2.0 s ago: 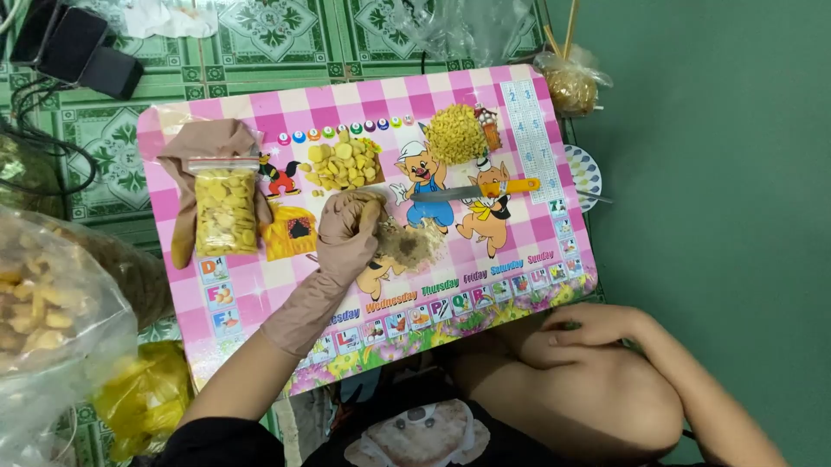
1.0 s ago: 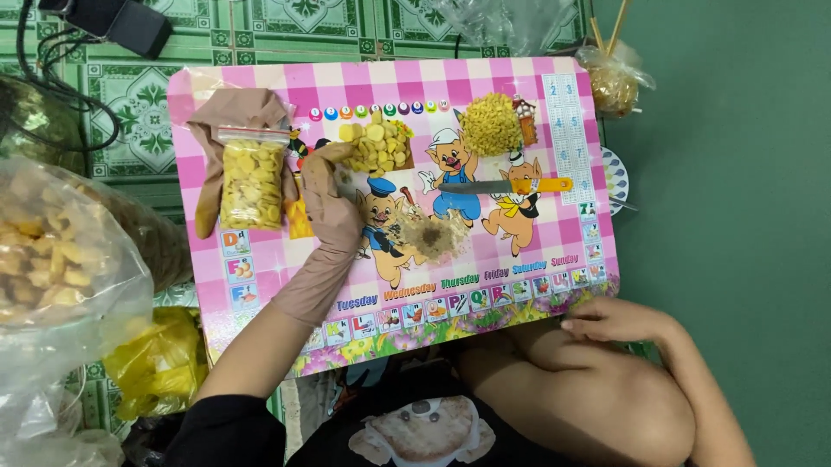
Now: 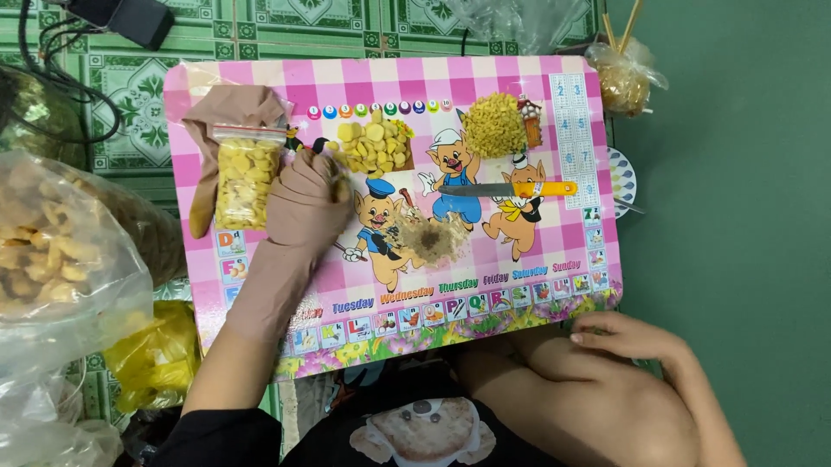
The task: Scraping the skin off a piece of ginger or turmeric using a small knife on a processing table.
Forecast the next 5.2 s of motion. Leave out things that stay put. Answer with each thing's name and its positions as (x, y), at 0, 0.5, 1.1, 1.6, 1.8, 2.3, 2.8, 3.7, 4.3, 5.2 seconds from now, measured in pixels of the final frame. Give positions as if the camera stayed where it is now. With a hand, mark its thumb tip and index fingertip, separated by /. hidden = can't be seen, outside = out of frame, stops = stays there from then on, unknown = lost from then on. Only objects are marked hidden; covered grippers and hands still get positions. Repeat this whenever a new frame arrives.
small knife with orange handle: (509, 189) (509, 189) (509, 189) (509, 189) (509, 189) (509, 189) (509, 189) (509, 189) (505, 189) (496, 219)
left hand: (338, 177)/(324, 172) (351, 179)/(341, 178) (353, 175)/(337, 175) (350, 171)/(338, 168) (350, 172)/(338, 169) (344, 172)/(339, 169) (351, 170)/(342, 171) (418, 230)/(415, 225) (443, 244)/(415, 219) (457, 238)/(415, 208)
right hand: (577, 340)/(577, 352) (571, 336)/(593, 356) (569, 338)/(583, 359) (570, 340)/(569, 354) (567, 340)/(583, 358) (560, 350)/(551, 350) (550, 368)/(538, 351) (560, 342)/(544, 333) (516, 179)/(516, 177) (498, 216)/(497, 219)

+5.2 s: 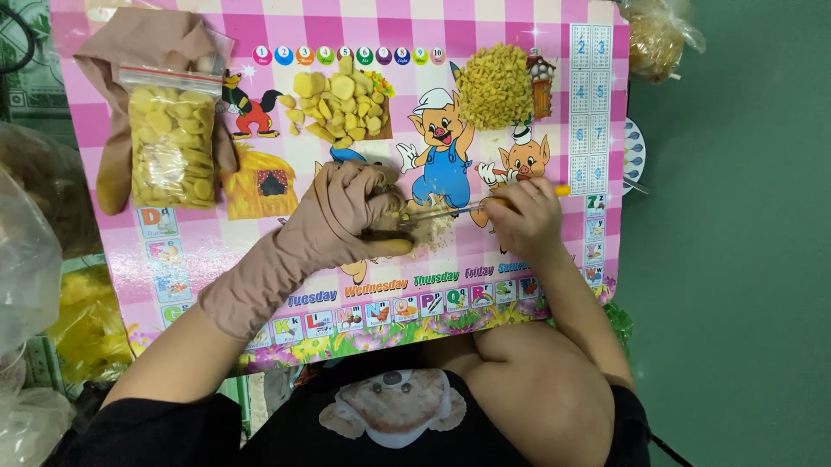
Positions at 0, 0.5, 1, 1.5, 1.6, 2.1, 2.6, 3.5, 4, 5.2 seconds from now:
left hand: (433, 237)/(383, 199) (429, 241)/(383, 210) (426, 239)/(384, 210) (427, 241)/(391, 208) (428, 240)/(384, 213) (431, 242)/(385, 209) (428, 246)/(385, 209) (431, 244)/(400, 201) stops

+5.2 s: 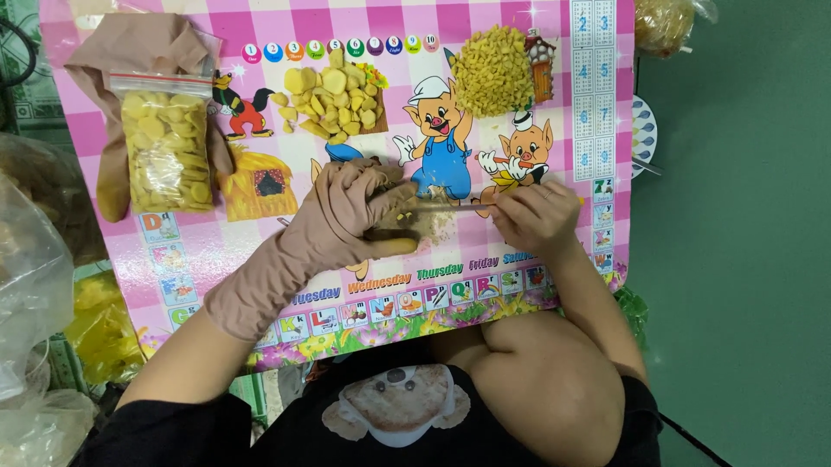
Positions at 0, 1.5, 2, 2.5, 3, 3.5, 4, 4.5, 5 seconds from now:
small knife with orange handle: (493, 206) (517, 158) (506, 164) (528, 137) (507, 188) (481, 213) (480, 214) (486, 205) (486, 207)
left hand: (429, 239)/(400, 193) (413, 209)/(372, 209) (412, 209)/(375, 210) (419, 218)/(385, 217) (423, 245)/(387, 205) (424, 261)/(424, 192) (422, 275)/(433, 187) (422, 264)/(428, 180) (419, 260)/(425, 187)
right hand: (491, 206)/(494, 200) (521, 163)/(523, 158) (510, 167)/(507, 167) (533, 134)/(534, 135) (502, 188)/(497, 189) (478, 219)/(468, 218) (475, 219)/(468, 220) (484, 210)/(477, 210) (481, 210)/(476, 213)

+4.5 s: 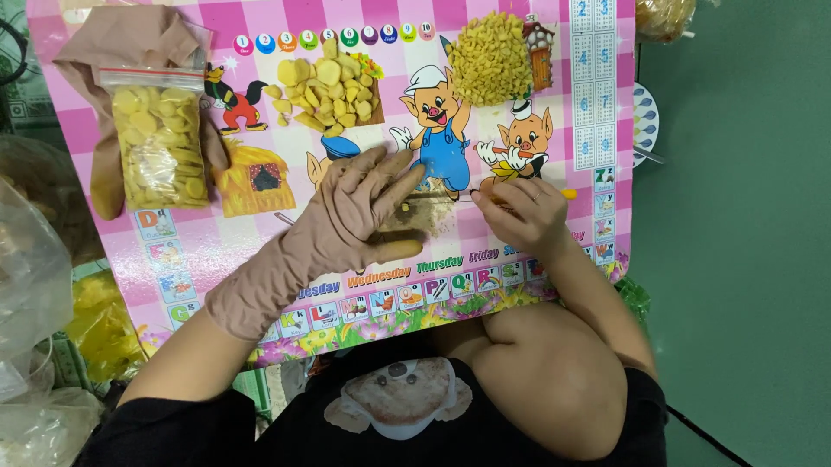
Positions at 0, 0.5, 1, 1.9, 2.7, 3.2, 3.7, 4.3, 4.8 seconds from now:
left hand: (421, 255)/(426, 170) (419, 252)/(423, 177) (422, 259)/(421, 169) (425, 252)/(420, 167) (422, 239)/(409, 191) (424, 238)/(407, 194) (430, 241)/(416, 166) (417, 241)/(394, 183) (418, 248)/(404, 191)
right hand: (484, 200)/(476, 200) (480, 200)/(475, 203) (481, 201)/(472, 204) (478, 204)/(470, 200) (481, 195)/(476, 196) (490, 200)/(483, 198) (476, 208)/(476, 210) (484, 205)/(488, 197) (486, 199)/(491, 192)

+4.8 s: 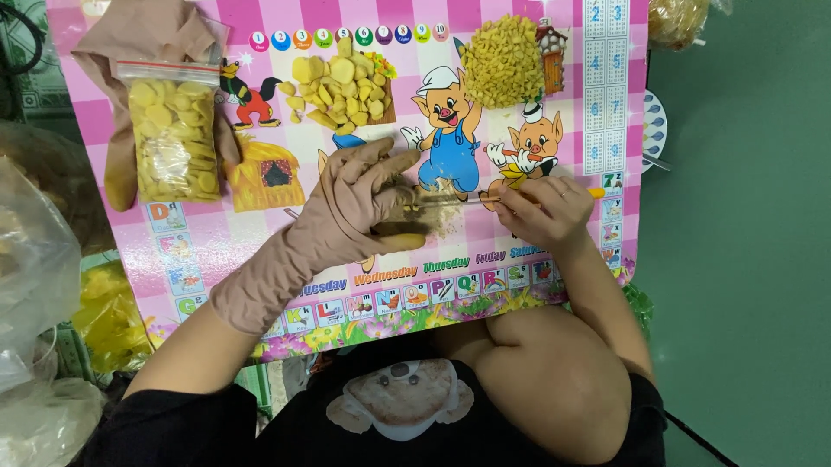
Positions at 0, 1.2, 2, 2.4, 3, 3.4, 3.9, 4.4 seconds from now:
left hand: (427, 248)/(414, 191) (432, 244)/(423, 182) (436, 251)/(430, 170) (439, 245)/(426, 155) (436, 243)/(426, 162) (433, 241)/(420, 164) (433, 243)/(419, 161) (433, 248)/(420, 151)

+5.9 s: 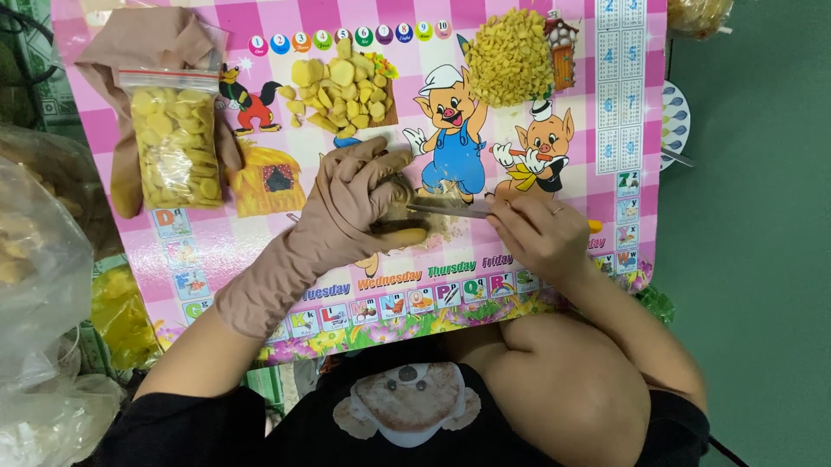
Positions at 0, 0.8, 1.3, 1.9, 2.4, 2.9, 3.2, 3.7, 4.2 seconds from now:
small knife with orange handle: (504, 215) (515, 205) (507, 218) (503, 217) (499, 221) (506, 230) (497, 231) (510, 224) (509, 231)
small piece of ginger: (404, 205) (409, 201) (405, 202) (404, 206) (395, 205) (414, 215) (413, 219) (427, 208) (411, 214)
left hand: (434, 243)/(419, 156) (428, 238)/(415, 158) (424, 245)/(416, 163) (426, 252)/(417, 165) (431, 240)/(408, 157) (439, 271)/(436, 170) (438, 263)/(435, 166) (434, 230)/(427, 188) (424, 235)/(413, 209)
right hand: (485, 212)/(488, 203) (505, 205)/(505, 194) (496, 212)/(487, 208) (500, 214)/(482, 205) (501, 223)/(481, 213) (503, 229)/(479, 216) (481, 233)/(470, 213) (504, 229)/(493, 219) (499, 231)/(489, 220)

